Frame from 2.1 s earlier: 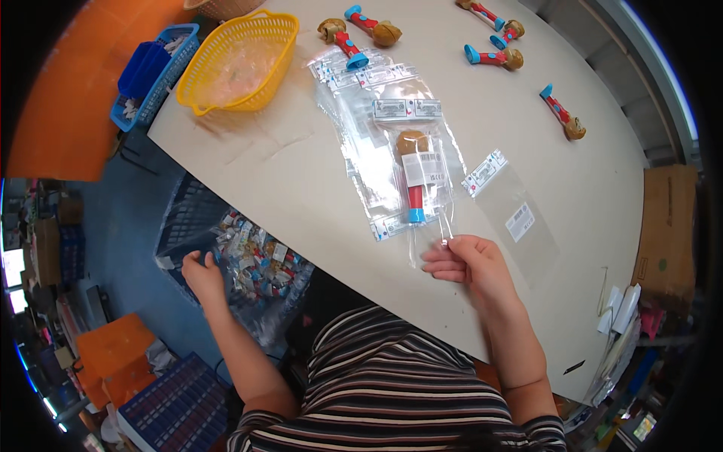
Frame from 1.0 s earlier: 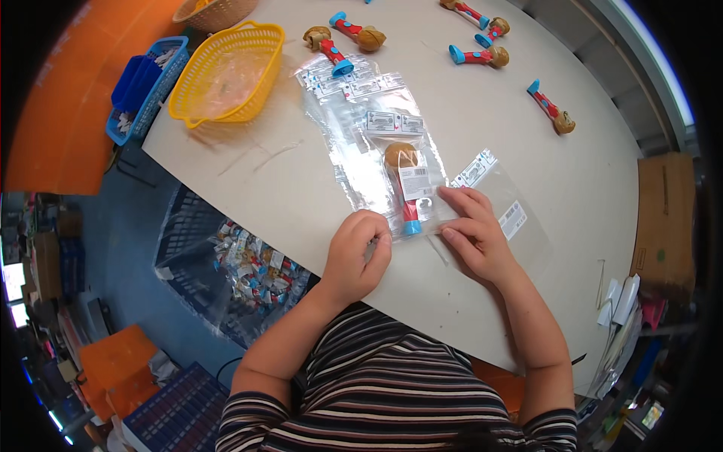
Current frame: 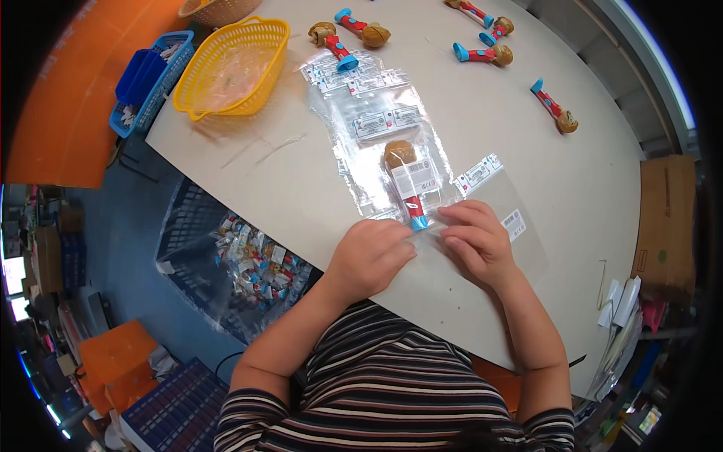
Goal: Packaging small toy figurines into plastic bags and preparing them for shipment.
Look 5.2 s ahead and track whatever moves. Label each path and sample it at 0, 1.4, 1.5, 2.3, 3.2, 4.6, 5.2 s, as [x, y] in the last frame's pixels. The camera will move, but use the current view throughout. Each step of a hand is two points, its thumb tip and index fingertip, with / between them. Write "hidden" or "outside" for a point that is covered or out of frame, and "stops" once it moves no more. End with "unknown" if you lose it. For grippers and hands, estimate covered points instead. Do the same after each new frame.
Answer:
toy figurine in clear plastic bag: [406, 179] [339, 213] [280, 231] hidden hidden hidden hidden
red and blue toy figurine with brown head: [483, 54] [483, 54] [483, 54] [483, 54] [483, 54] [493, 79] [461, 181]
clear plastic bag with barcode label: [505, 216] [505, 216] [505, 216] [477, 206] [440, 192] [378, 145] [370, 138]
left hand: [408, 257]/[412, 248] [352, 264]/[319, 224] [303, 270]/[272, 248] [430, 229]/[420, 190] [461, 251]/[463, 216] [415, 197]/[415, 191] [418, 169]/[416, 164]
right hand: [448, 242]/[448, 233] [419, 254]/[412, 237] [431, 249]/[428, 229] [513, 228]/[521, 228] [474, 224]/[470, 239] [493, 96]/[497, 107] [476, 209]/[478, 200]

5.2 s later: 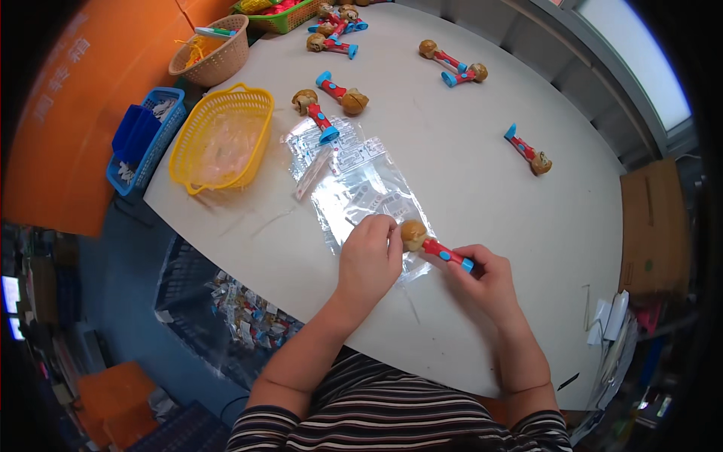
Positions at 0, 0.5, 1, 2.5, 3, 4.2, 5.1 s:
red and blue toy figurine with brown head: [435, 246] [449, 274] [441, 283] [401, 252] [402, 254] [420, 248] [420, 251]
clear plastic bag with barcode label: [352, 206] [403, 209] [385, 247] [401, 241] [404, 242] [423, 243] [420, 243]
left hand: [397, 234]/[395, 230] [444, 248]/[442, 245] [434, 276]/[433, 273] [431, 309]/[430, 304] [432, 314]/[429, 308] [286, 220]/[287, 222] [398, 310]/[417, 301]
right hand: [452, 265]/[454, 255] [446, 274]/[449, 266] [443, 291]/[450, 273] [441, 297]/[428, 297] [445, 299]/[436, 299] [448, 295]/[442, 302] [443, 302]/[439, 294]

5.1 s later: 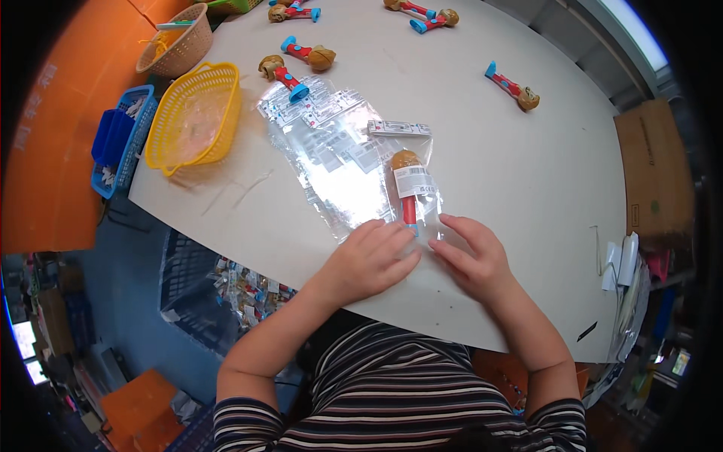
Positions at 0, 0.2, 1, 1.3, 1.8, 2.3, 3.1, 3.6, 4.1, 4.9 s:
red and blue toy figurine with brown head: [408, 192] [407, 196] [407, 205] [406, 203] [415, 209] [414, 219] [423, 220] [429, 226] [425, 227] [439, 224]
clear plastic bag with barcode label: [408, 185] [408, 188] [406, 194] [404, 194] [416, 199] [416, 207] [422, 210] [427, 215] [425, 218] [441, 216]
left hand: [396, 264]/[415, 252] [399, 269]/[404, 260] [392, 252]/[390, 258] [392, 257]/[390, 258] [391, 274]/[393, 268] [390, 288]/[393, 287] [410, 294]/[428, 277] [416, 288]/[420, 282] [409, 267]/[404, 272] [449, 213]/[401, 159]
right hand: [444, 251]/[437, 241] [446, 255]/[443, 246] [448, 245]/[446, 252] [444, 254]/[445, 253] [434, 268]/[440, 267] [436, 272]/[441, 270] [454, 278]/[459, 276] [464, 261]/[465, 258] [454, 257]/[457, 257] [460, 257]/[468, 242]

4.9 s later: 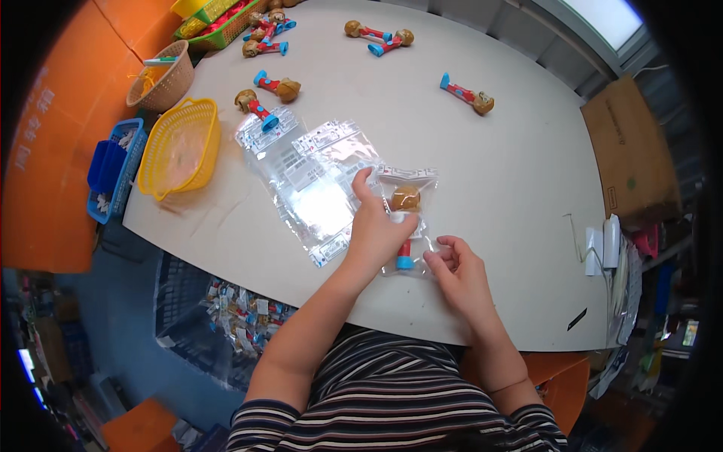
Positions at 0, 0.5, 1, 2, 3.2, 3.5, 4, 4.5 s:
red and blue toy figurine with brown head: [406, 228] [383, 217] [376, 222] [207, 334] hidden hidden hidden hidden
clear plastic bag with barcode label: [407, 221] [372, 206] [363, 209] [202, 331] hidden hidden hidden hidden
red and blue toy figurine with brown head: [467, 95] [467, 95] [467, 95] [467, 95] [467, 95] [467, 95] [451, 106] [438, 158]
clear plastic bag with barcode label: hidden hidden hidden [367, 182] [351, 177] [345, 173] [326, 195] [326, 190]
left hand: [414, 217]/[365, 173] [390, 209]/[357, 187] [370, 213]/[371, 169] [189, 328]/[191, 317] [382, 217]/[380, 200] [368, 210]/[372, 199] [369, 219]/[372, 209] [375, 215]/[375, 202]
right hand: [429, 257]/[437, 243] [402, 264]/[419, 226] [404, 272]/[404, 243] [415, 222]/[418, 200] [396, 198]/[410, 199] [442, 134]/[451, 122] [438, 117]/[450, 124] [458, 168]/[450, 172]

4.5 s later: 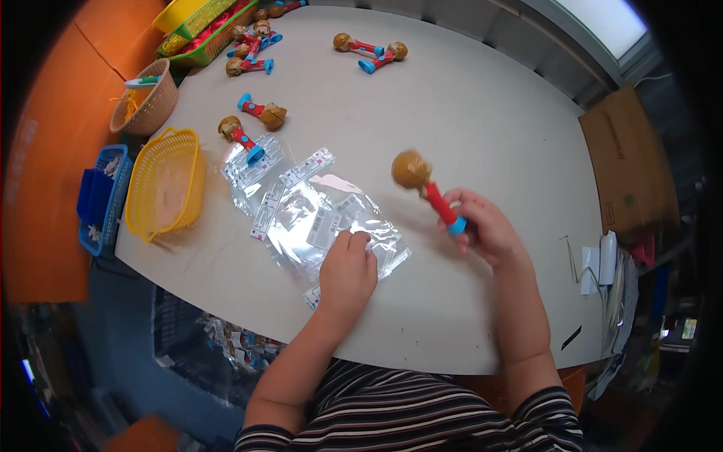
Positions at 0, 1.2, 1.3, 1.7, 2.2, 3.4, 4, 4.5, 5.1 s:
red and blue toy figurine with brown head: [432, 194] [412, 258] [411, 260] [403, 265] [415, 244] [396, 245] [382, 230] [376, 233] [377, 236]
clear plastic bag with barcode label: [316, 228] [321, 223] [319, 223] [318, 228] [348, 209] [368, 228] [378, 224] [373, 226] [376, 230]
left hand: [367, 253]/[366, 240] [364, 243]/[363, 239] [363, 242]/[363, 238] [378, 242]/[377, 239] [387, 249]/[387, 239] [417, 284]/[416, 276] [411, 287]/[412, 278] [398, 287]/[396, 277] [412, 292]/[410, 284]
right hand: [452, 204]/[444, 208] [441, 272]/[430, 262] [441, 275]/[431, 264] [420, 288]/[422, 268] [441, 265]/[437, 252] [424, 286]/[429, 266] [412, 265]/[418, 230] [419, 270]/[419, 257] [422, 270]/[420, 265]

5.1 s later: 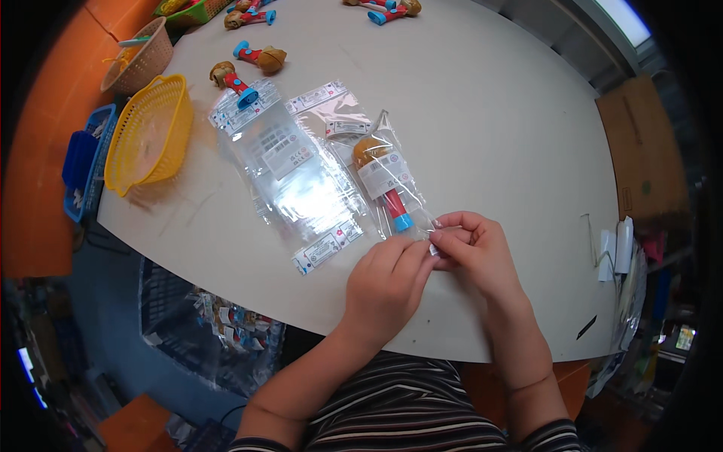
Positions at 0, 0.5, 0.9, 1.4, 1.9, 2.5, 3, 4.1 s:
red and blue toy figurine with brown head: [384, 186] [389, 186] [393, 185] [394, 185] [394, 184] [388, 182] [399, 179] [409, 182]
clear plastic bag with barcode label: [383, 181] [387, 183] [392, 182] [393, 182] [393, 180] [390, 184] [399, 179] [404, 174]
left hand: [425, 258]/[424, 248] [422, 252]/[422, 250] [419, 255]/[418, 252] [430, 256]/[430, 247] [427, 254]/[426, 253] [372, 260]/[369, 256] [128, 126]/[124, 122] [380, 252]/[395, 237]
right hand: [437, 232]/[433, 228] [436, 232]/[430, 235] [444, 225]/[434, 227] [443, 233]/[429, 239] [440, 235]/[428, 239] [433, 232]/[424, 241] [439, 231]/[431, 243] [440, 251]/[442, 243]

